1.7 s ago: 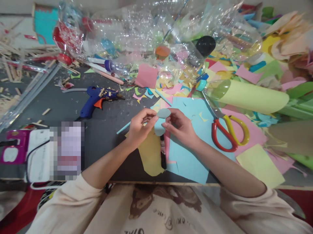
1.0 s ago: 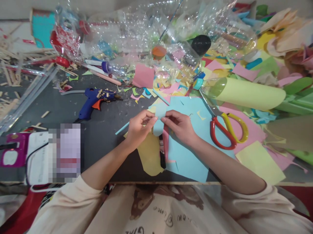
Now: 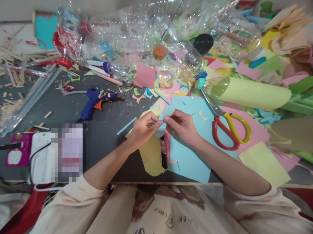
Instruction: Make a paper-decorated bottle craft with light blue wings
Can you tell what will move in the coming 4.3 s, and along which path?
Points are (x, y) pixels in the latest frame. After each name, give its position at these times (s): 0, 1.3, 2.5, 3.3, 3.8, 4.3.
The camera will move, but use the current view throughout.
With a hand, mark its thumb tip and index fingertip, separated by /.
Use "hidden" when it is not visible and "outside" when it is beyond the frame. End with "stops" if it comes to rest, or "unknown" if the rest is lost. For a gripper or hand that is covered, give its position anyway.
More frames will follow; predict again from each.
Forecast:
light blue rounded paper wing cutout: (164, 121) (162, 124) (159, 112) (161, 120) stops
left hand: (167, 121)/(154, 126) (161, 121)/(152, 127) (162, 119)/(157, 121) (160, 118)/(153, 126) (160, 117)/(153, 126) (159, 117)/(152, 126)
right hand: (161, 117)/(170, 124) (161, 118)/(168, 125) (164, 122)/(161, 126) (161, 122)/(167, 126) (166, 119)/(165, 124) (164, 120)/(164, 124)

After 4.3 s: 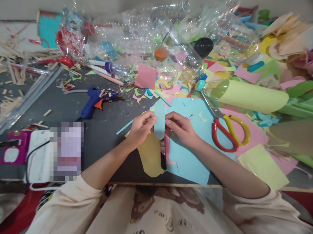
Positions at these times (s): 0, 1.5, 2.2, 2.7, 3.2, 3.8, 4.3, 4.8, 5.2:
left hand: (159, 117)/(152, 126) (162, 120)/(152, 128) (163, 124)/(151, 132) (161, 122)/(149, 130) (160, 121)/(150, 130) (161, 120)/(153, 129) (163, 122)/(154, 130) (164, 124)/(159, 129) (165, 125)/(160, 131)
right hand: (164, 120)/(164, 125) (158, 124)/(171, 129) (164, 118)/(173, 127) (160, 123)/(170, 127) (160, 122)/(170, 127) (162, 122)/(170, 127) (159, 122)/(171, 128) (161, 121)/(164, 123) (163, 122)/(166, 123)

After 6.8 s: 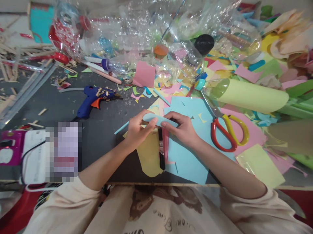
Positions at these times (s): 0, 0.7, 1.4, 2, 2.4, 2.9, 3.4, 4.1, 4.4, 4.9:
light blue rounded paper wing cutout: (159, 120) (160, 118) (161, 118) (161, 116) (160, 117) (167, 122) (163, 122) (167, 119) (171, 122) (172, 123)
left hand: (158, 118)/(154, 122) (152, 112)/(147, 115) (154, 117)/(158, 116) (155, 116)/(148, 108) (156, 117)/(154, 116) (165, 130)/(172, 115) (158, 124)/(171, 115) (166, 140)/(171, 111) (168, 144)/(172, 112) (169, 146)/(170, 112)
right hand: (160, 123)/(162, 124) (162, 119)/(166, 123) (162, 118)/(166, 122) (163, 118)/(167, 122) (162, 118)/(165, 123) (167, 116)/(166, 121) (165, 120)/(163, 123) (168, 119)/(167, 121) (166, 119)/(167, 121) (163, 123)/(164, 121)

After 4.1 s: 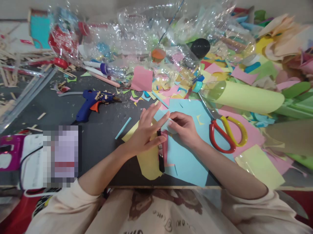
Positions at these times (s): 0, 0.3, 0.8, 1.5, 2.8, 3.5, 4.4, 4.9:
light blue rounded paper wing cutout: (165, 122) (170, 125) (170, 126) (171, 115) (171, 127) (172, 128) (162, 121) (160, 120)
left hand: (164, 143)/(170, 114) (167, 147)/(170, 115) (168, 149)/(168, 115) (163, 140)/(171, 117) (170, 152)/(172, 116) (169, 149)/(176, 119) (156, 131)/(161, 107) (156, 125)/(162, 109)
right hand: (166, 121)/(165, 124) (164, 122)/(166, 124) (162, 126)/(163, 124) (168, 116)/(168, 120) (163, 123)/(162, 125) (164, 123)/(164, 126) (170, 117)/(165, 113) (162, 121)/(163, 116)

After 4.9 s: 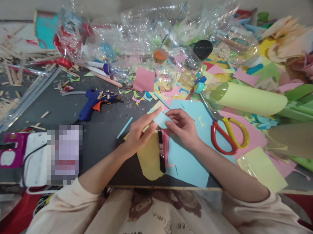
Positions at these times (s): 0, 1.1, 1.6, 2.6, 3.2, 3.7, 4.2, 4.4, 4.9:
light blue rounded paper wing cutout: (162, 120) (161, 122) (158, 127) (161, 122) (161, 122) (160, 123) (161, 125) stops
left hand: (157, 125)/(164, 109) (154, 120)/(154, 118) (157, 122)/(159, 123) (157, 123)/(156, 121) (159, 124)/(157, 125) (161, 125)/(159, 129) (161, 126)/(159, 128) (162, 127)/(160, 124) (159, 122)/(157, 123)
right hand: (163, 121)/(164, 116) (165, 119)/(165, 118) (159, 127)/(163, 126) (164, 122)/(163, 122) (165, 123)/(163, 123) (163, 124)/(160, 124) (163, 123)/(161, 127) (163, 124)/(161, 128) (164, 123)/(161, 121)

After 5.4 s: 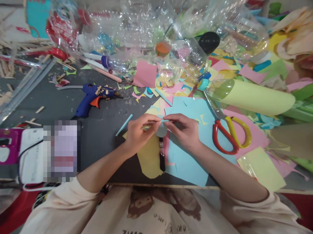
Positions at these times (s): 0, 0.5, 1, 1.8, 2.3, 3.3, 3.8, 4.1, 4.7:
light blue rounded paper wing cutout: (162, 126) (162, 126) (162, 127) (161, 129) (162, 127) (162, 121) (167, 123) (165, 127) (165, 120)
left hand: (164, 123)/(161, 123) (162, 122)/(160, 123) (162, 123)/(162, 122) (161, 123)/(162, 124) (159, 121)/(159, 124) (156, 118)/(155, 120) (163, 127)/(164, 128) (167, 131)/(163, 123) (160, 123)/(161, 124)
right hand: (163, 121)/(161, 122) (164, 121)/(161, 122) (164, 122)/(163, 122) (164, 122)/(162, 125) (164, 122)/(165, 123) (166, 119)/(167, 119) (165, 121)/(165, 124) (163, 125)/(163, 129) (163, 122)/(165, 129)

